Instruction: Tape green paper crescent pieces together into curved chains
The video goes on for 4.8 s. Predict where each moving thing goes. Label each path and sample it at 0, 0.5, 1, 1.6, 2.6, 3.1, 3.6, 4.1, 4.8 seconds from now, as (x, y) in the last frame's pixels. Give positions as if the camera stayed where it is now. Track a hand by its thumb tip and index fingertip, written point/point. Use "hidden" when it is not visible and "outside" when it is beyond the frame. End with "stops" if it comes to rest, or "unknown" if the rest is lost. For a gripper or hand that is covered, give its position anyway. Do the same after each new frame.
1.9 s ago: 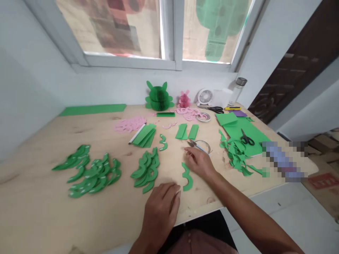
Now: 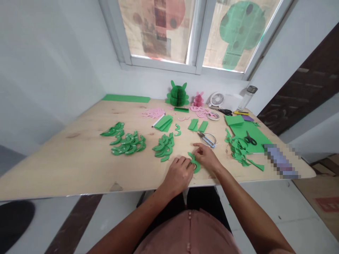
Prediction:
plain green wavy paper piece: (194, 162) (194, 160) (190, 159) (192, 162) (192, 160) (191, 161) (190, 160) (190, 160) (188, 158)
left hand: (192, 171)/(194, 169) (188, 165)/(189, 165) (187, 162)/(187, 155) (191, 161)/(187, 152) (192, 159)/(191, 163) (190, 159)/(191, 164) (190, 159)/(190, 164) (190, 159)/(189, 162) (186, 156)/(185, 160)
right hand: (196, 155)/(192, 145) (195, 154)/(194, 142) (192, 156)/(195, 143) (192, 156)/(193, 146) (194, 156)/(193, 147) (192, 155)/(192, 147) (192, 154)/(192, 147) (193, 154)/(192, 147) (207, 147)/(202, 149)

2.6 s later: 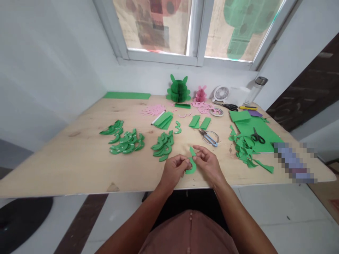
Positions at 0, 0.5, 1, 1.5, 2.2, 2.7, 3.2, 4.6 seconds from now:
plain green wavy paper piece: (192, 161) (191, 162) (190, 162) (190, 162) (187, 159) (177, 148) (195, 139) (192, 137)
left hand: (190, 161)/(190, 165) (189, 160)/(189, 166) (188, 161)/(189, 165) (188, 160)/(188, 164) (185, 158)/(184, 161) (174, 147)/(172, 150) (193, 137)/(192, 141) (190, 133)/(190, 137)
right hand: (193, 157)/(193, 147) (191, 156)/(192, 147) (191, 155)/(191, 147) (192, 155)/(191, 147) (208, 148)/(203, 150) (181, 213)/(169, 216) (200, 131)/(198, 136) (193, 131)/(195, 137)

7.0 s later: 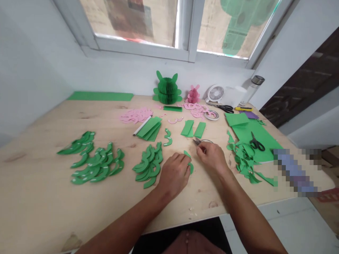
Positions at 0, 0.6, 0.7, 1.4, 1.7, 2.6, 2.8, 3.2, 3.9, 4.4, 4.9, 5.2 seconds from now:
left hand: (187, 166)/(190, 166) (191, 169)/(193, 169) (191, 170)/(194, 170) (194, 181)/(198, 178) (192, 185)/(196, 180) (190, 183)/(194, 181) (191, 184)/(194, 182) (190, 183)/(193, 184) (192, 185)/(193, 187) (193, 186)/(195, 186) stops
right hand: (198, 149)/(198, 153) (198, 147)/(196, 151) (198, 147)/(197, 150) (200, 145)/(198, 149) (198, 146)/(196, 148) (199, 143)/(197, 146) (199, 143)/(197, 145) (200, 142)/(197, 146) (201, 140)/(199, 144) stops

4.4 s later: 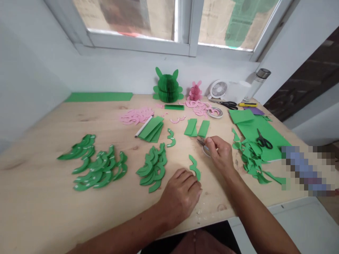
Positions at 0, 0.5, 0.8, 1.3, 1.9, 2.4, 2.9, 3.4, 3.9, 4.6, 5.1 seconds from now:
blue-handled thread snips: (204, 143) (204, 143) (204, 143) (204, 143) (204, 143) (204, 143) (207, 143) (206, 144) (224, 133) (222, 136) (221, 135)
left hand: (201, 189)/(202, 190) (201, 189)/(203, 186) (201, 190)/(202, 187) (201, 189)/(204, 187) (201, 190)/(203, 187) (200, 188)/(203, 187) (199, 188)/(202, 186) (198, 187)/(201, 186) (197, 182)/(201, 182) (174, 143)/(170, 138) (171, 136)/(171, 130)
right hand: (209, 139)/(205, 146) (208, 140)/(204, 146) (208, 140)/(203, 147) (207, 141)/(203, 147) (207, 140)/(203, 146) (212, 138)/(207, 144) (210, 143)/(209, 141) (207, 147)/(206, 144) (223, 131)/(222, 127) (223, 131)/(219, 128) (223, 132)/(219, 128)

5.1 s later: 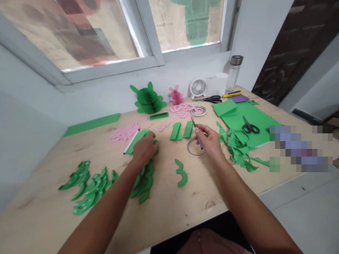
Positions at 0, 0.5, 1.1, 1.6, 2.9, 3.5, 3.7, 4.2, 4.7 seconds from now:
blue-handled thread snips: (197, 133) (197, 133) (197, 133) (197, 133) (215, 125) (198, 132) (189, 137) (185, 140) (185, 141)
thin white tape roll: (197, 146) (197, 146) (197, 146) (197, 146) (197, 145) (182, 141) (179, 143) stops
left hand: (155, 144)/(155, 138) (151, 144)/(152, 140) (151, 144)/(151, 140) (153, 145)/(155, 141) (204, 153)/(209, 153) (180, 142)/(179, 137) (175, 142)/(174, 137) (172, 141)/(172, 137) (172, 142)/(173, 138)
right hand: (195, 130)/(195, 126) (195, 130)/(195, 126) (195, 130)/(195, 126) (195, 130)/(195, 126) (216, 122)/(217, 118) (199, 128)/(195, 127) (190, 133)/(187, 134) (185, 136)/(184, 138) (185, 137)/(184, 138)

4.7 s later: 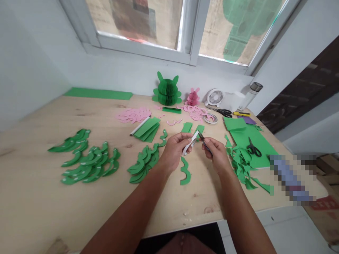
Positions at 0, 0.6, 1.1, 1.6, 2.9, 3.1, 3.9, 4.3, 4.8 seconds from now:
blue-handled thread snips: (204, 144) (204, 142) (203, 141) (201, 139) stops

